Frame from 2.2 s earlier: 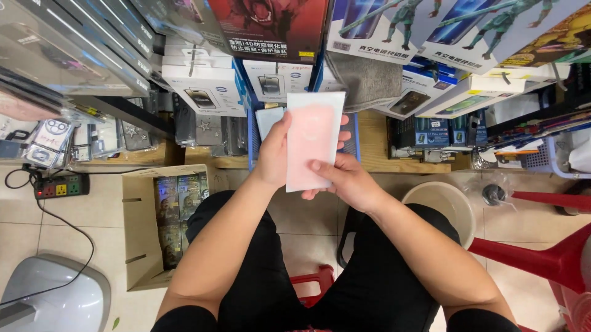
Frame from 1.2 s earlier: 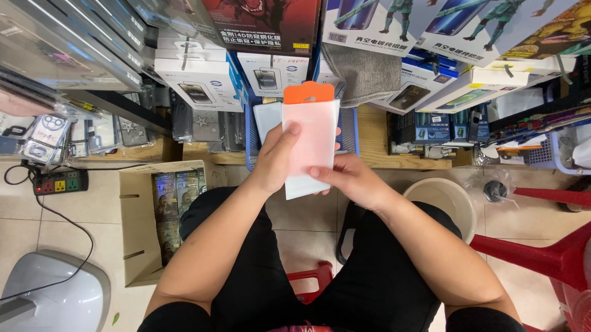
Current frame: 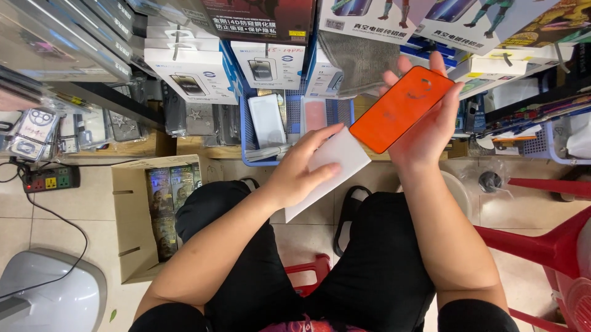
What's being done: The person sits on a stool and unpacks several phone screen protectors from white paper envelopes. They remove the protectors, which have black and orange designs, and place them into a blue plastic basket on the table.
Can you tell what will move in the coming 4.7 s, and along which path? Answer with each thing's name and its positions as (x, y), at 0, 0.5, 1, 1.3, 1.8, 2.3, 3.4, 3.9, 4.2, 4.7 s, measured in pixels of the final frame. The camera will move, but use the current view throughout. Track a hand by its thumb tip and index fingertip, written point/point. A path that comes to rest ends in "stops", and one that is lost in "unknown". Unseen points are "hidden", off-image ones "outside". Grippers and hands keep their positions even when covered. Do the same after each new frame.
white paper envelope: (331, 170) (330, 183) (335, 194) (331, 197) (324, 183) (311, 166) (264, 142) (294, 159) (300, 164) (296, 160)
orange screen protector: (402, 109) (357, 134) (343, 150) (342, 159) (332, 162) (318, 158) (280, 130) (301, 146) (315, 158) (306, 153)
left hand: (338, 163)/(340, 126) (319, 154)/(338, 140) (318, 146)/(344, 145) (318, 154)/(339, 148) (320, 133)/(356, 141) (303, 128)/(337, 124) (250, 107)/(291, 94) (275, 120)/(318, 112) (295, 136)/(328, 127) (285, 126)/(319, 119)
right hand: (460, 88)/(432, 56) (405, 97)/(374, 75) (387, 109)/(354, 88) (380, 113)/(346, 95) (374, 124)/(343, 106) (349, 138)/(336, 99) (287, 225)/(268, 189) (306, 197)/(286, 164) (329, 175)/(309, 133) (323, 180)/(314, 126)

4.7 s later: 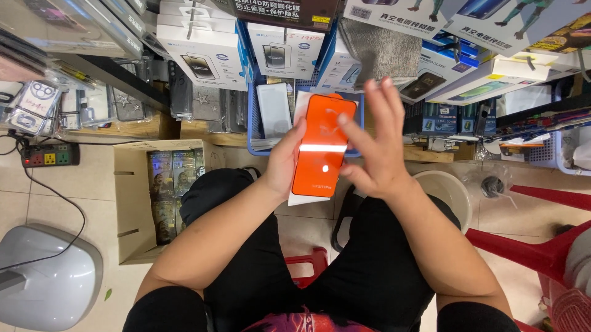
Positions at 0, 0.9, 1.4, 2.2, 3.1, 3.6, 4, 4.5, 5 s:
white paper envelope: (312, 152) (318, 163) (311, 151) (322, 165) (309, 146) (285, 123) (287, 124) (286, 131) (287, 131)
orange screen protector: (323, 146) (334, 159) (319, 140) (337, 161) (319, 138) (288, 109) (291, 109) (285, 113) (286, 113)
left hand: (305, 116)/(339, 111) (323, 126)/(354, 132) (298, 110)/(340, 105) (326, 128)/(358, 138) (306, 107)/(327, 106) (255, 82)/(303, 76) (255, 83)/(292, 67) (242, 88)/(283, 66) (245, 91)/(278, 68)
right hand: (339, 175)/(335, 118) (342, 167)/(327, 115) (327, 194)/(309, 141) (347, 159)/(340, 107) (347, 156)/(354, 95) (331, 196)/(320, 142) (311, 214)/(298, 167) (327, 202)/(315, 156) (329, 203)/(319, 153)

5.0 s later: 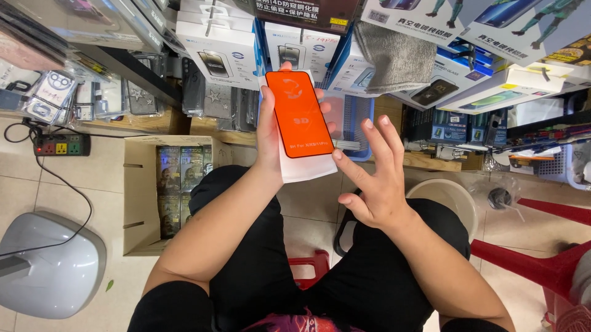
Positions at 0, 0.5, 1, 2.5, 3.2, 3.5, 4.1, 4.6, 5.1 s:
white paper envelope: (299, 131) (300, 134) (328, 152) (319, 137) (327, 143) (327, 144) (349, 139) (310, 140) (314, 148)
orange screen protector: (299, 113) (316, 122) (345, 154) (396, 148) (392, 149) (390, 149) (364, 124) (317, 115) (331, 130)
left hand: (261, 90)/(294, 68) (297, 100)/(304, 73) (353, 146)/(351, 93) (325, 121)/(340, 99) (335, 132)/(340, 93) (335, 131)/(339, 92) (361, 149)/(364, 107) (295, 97)/(336, 95) (312, 107)/(346, 106)
right hand: (338, 203)/(331, 153) (331, 225)/(317, 175) (360, 194)/(345, 146) (443, 127)/(400, 94) (439, 130)/(395, 98) (437, 126)/(396, 96) (376, 152)/(397, 99) (394, 136)/(379, 105) (322, 226)/(305, 186)

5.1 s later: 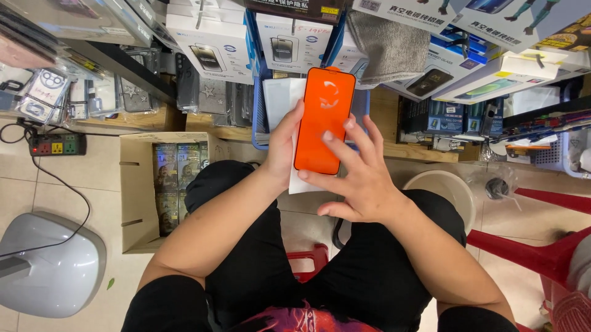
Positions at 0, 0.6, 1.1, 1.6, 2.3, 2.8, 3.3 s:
white paper envelope: (307, 140) (332, 165) (328, 166) (350, 135) (349, 128) (339, 149) (338, 152)
orange screen protector: (324, 121) (351, 153) (356, 155) (377, 136) (401, 118) (341, 147) (337, 157)
left hand: (304, 99)/(339, 97) (349, 133)/(373, 144) (350, 148)/(372, 134) (352, 140)/(369, 127) (342, 132)/(350, 127) (346, 131)/(340, 139) (349, 133)/(343, 137)
right hand: (317, 218)/(299, 178) (363, 172)/(344, 124) (386, 149)/(391, 89) (401, 123)/(407, 93) (434, 116)/(446, 87) (375, 131)/(371, 105) (363, 137)/(363, 125)

